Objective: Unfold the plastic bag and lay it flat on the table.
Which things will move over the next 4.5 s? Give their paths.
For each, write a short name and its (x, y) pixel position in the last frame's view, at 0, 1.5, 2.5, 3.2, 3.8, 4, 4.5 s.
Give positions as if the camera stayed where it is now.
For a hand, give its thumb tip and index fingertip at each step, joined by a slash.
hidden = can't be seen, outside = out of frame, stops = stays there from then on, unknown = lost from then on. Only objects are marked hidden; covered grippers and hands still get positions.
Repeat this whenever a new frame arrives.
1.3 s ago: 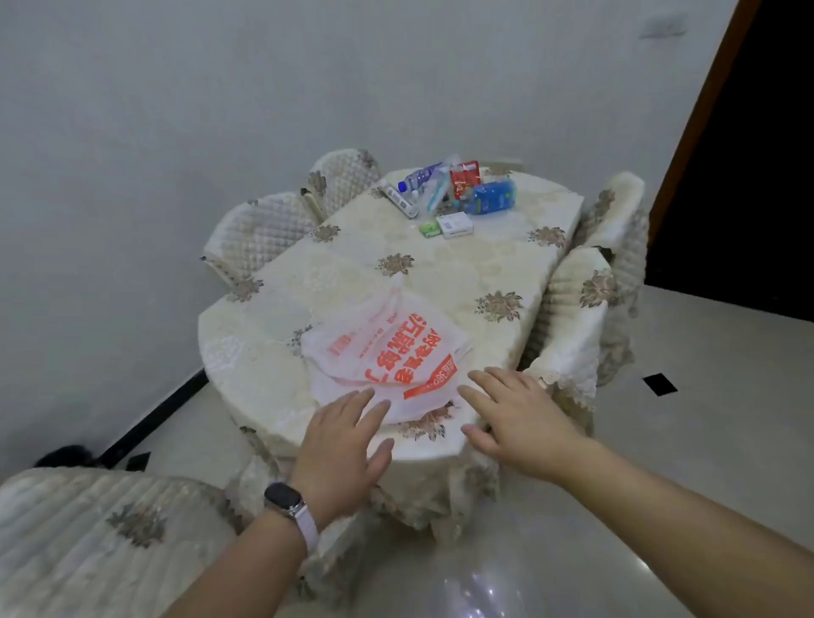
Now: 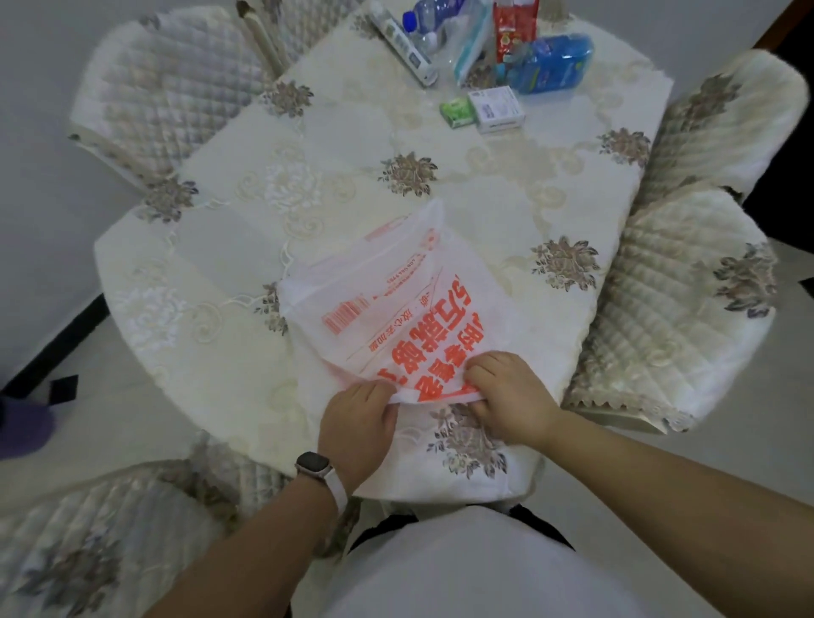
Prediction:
white plastic bag with red print: (401, 319) (455, 356) (427, 327) (458, 317) (478, 317) (475, 328) (505, 274)
left hand: (393, 404)/(392, 400) (487, 239)/(479, 215) (420, 232)/(415, 213) (532, 223)/(507, 225) (564, 200)/(549, 124) (537, 257)/(539, 204) (484, 130)/(479, 150)
right hand: (473, 399)/(473, 389) (509, 219)/(500, 215) (545, 218)/(543, 212) (538, 271)/(552, 240) (536, 224)/(551, 222) (550, 209)/(550, 196) (523, 285)/(532, 274)

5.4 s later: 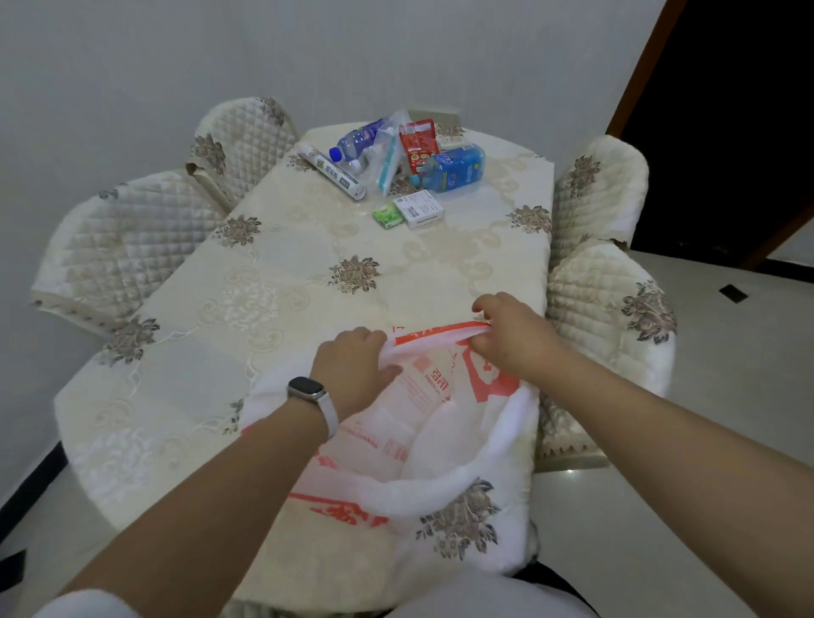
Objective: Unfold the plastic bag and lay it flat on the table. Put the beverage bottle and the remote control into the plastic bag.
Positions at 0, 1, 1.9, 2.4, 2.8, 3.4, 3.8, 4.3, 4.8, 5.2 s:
white plastic bag with red print: (407, 420) (387, 418) (390, 445) (411, 372) stops
left hand: (400, 362)/(381, 342) (351, 423)/(347, 373) (350, 455)/(344, 416) (428, 437)/(416, 391) (677, 444)/(652, 381) outside outside (809, 189)/(803, 168) (811, 113)/(802, 98) (766, 84)/(758, 69)
right hand: (468, 334)/(474, 306) (416, 407)/(391, 366) (424, 433)/(410, 386) (468, 436)/(460, 385) (746, 446)/(716, 383) outside outside outside outside (804, 75)/(787, 69)

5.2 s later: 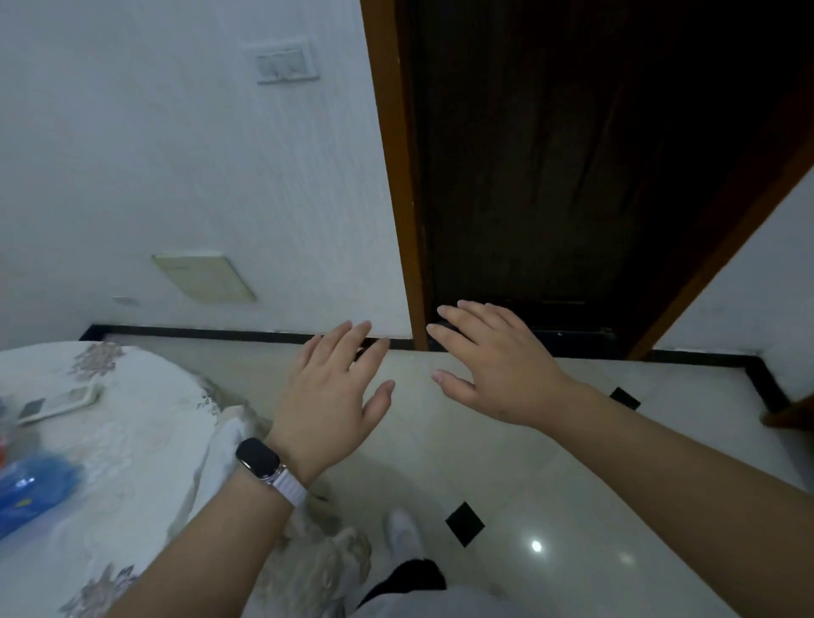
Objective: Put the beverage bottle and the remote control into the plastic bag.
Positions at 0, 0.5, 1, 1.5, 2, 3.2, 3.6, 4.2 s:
large light-blue beverage bottle: (32, 491) (32, 491) (32, 491) (32, 491) (32, 491) outside outside (34, 448)
left hand: (383, 381)/(375, 343) (304, 260)/(298, 239) (225, 242)/(214, 233) (183, 204)/(164, 204) (102, 274)/(76, 278) (3, 466)/outside (20, 456)/outside (45, 395)/(39, 425)
right hand: (435, 369)/(431, 330) (333, 244)/(334, 222) (259, 225)/(253, 214) (211, 191)/(197, 187) (132, 240)/(116, 242) (47, 413)/(32, 404) (64, 396)/(46, 402) (65, 382)/(56, 386)

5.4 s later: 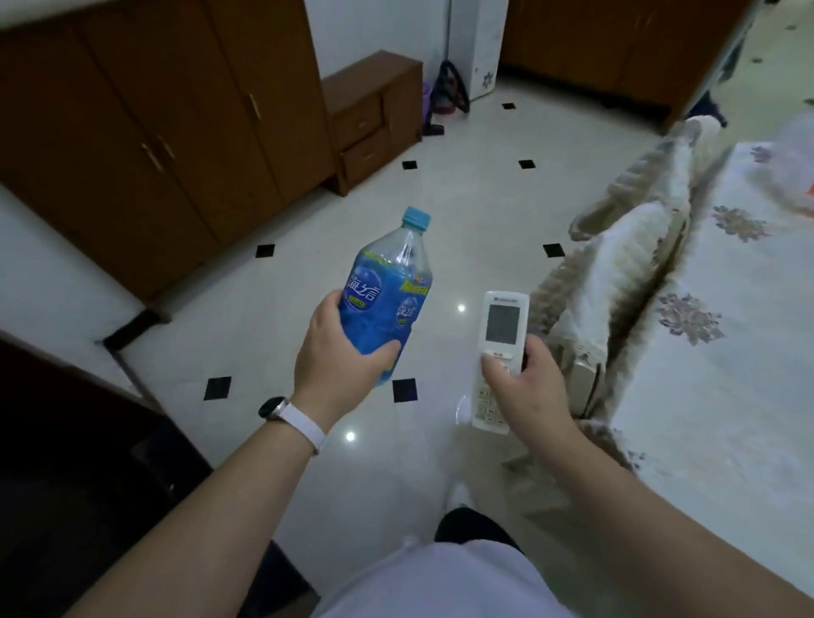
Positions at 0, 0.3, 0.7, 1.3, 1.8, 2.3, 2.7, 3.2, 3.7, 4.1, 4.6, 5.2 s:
large light-blue beverage bottle: (385, 293) (363, 255) (407, 164) (423, 103) (447, 60) (534, 35) (607, 23) (660, 12) (727, 32) outside outside outside
white remote control: (500, 361) (459, 291) (479, 198) (477, 123) (489, 73) (573, 55) (639, 51) (678, 17) (731, 53) outside outside outside
left hand: (395, 343)/(352, 294) (378, 288)/(340, 252) (422, 187)/(390, 154) (421, 112)/(405, 86) (439, 64)/(430, 44) (534, 32)/(526, 17) (603, 17)/outside outside (708, 11)/outside (813, 24)/outside outside outside
right hand: (485, 356)/(493, 345) (448, 282)/(455, 274) (474, 185)/(479, 179) (467, 105)/(472, 99) (479, 54)/(484, 47) (571, 33)/(577, 30) (638, 24)/(645, 24) outside (734, 16)/(744, 17) outside outside outside

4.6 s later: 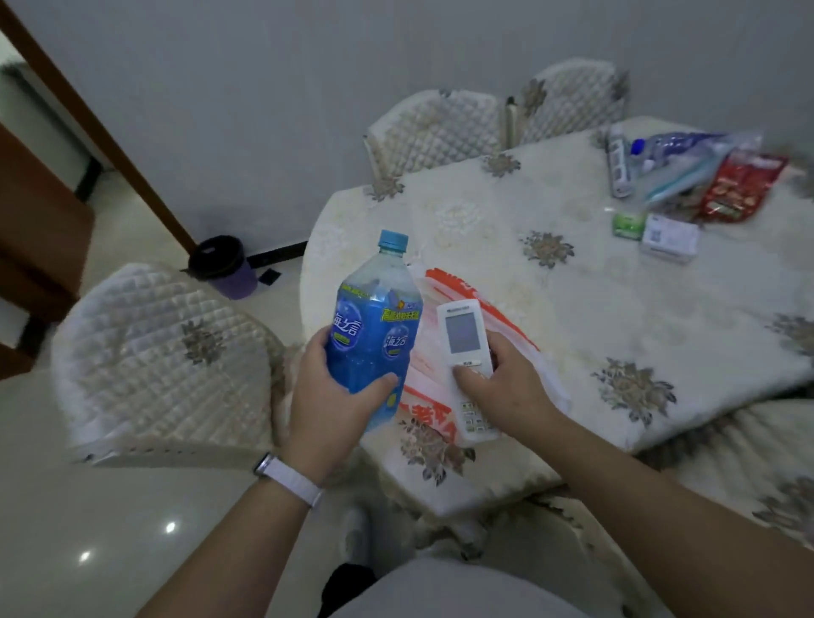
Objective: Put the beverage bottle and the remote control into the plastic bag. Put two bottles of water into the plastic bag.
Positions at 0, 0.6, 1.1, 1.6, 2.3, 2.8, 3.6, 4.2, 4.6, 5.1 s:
large light-blue beverage bottle: (375, 326) (433, 269) (426, 311) (436, 355) (439, 351) (438, 339) stops
white remote control: (468, 368) (489, 360) (486, 359) (487, 388) (491, 377) (491, 373) (491, 373) hidden hidden hidden
left hand: (395, 377)/(352, 327) (412, 303)/(403, 258) (403, 335)/(408, 294) (411, 368)/(424, 333) (415, 359)/(434, 331) (426, 410)/(456, 386) outside outside outside outside
right hand: (454, 363)/(461, 341) (451, 335)/(467, 315) (460, 343)/(474, 333) (487, 368)/(483, 365) (462, 379)/(486, 371) (463, 435)/(503, 427) outside outside outside unknown

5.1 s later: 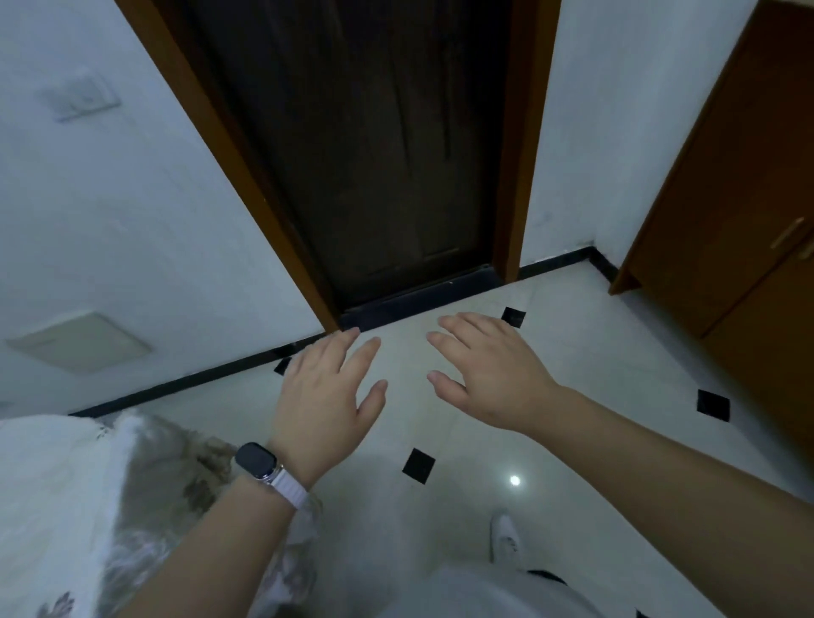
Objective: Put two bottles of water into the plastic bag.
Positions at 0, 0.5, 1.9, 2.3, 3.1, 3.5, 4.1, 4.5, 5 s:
left hand: (381, 380)/(370, 344) (318, 300)/(304, 281) (25, 244)/(1, 245) outside outside outside outside outside outside
right hand: (434, 373)/(437, 342) (351, 274)/(352, 258) (61, 223)/(55, 222) outside outside outside outside outside outside

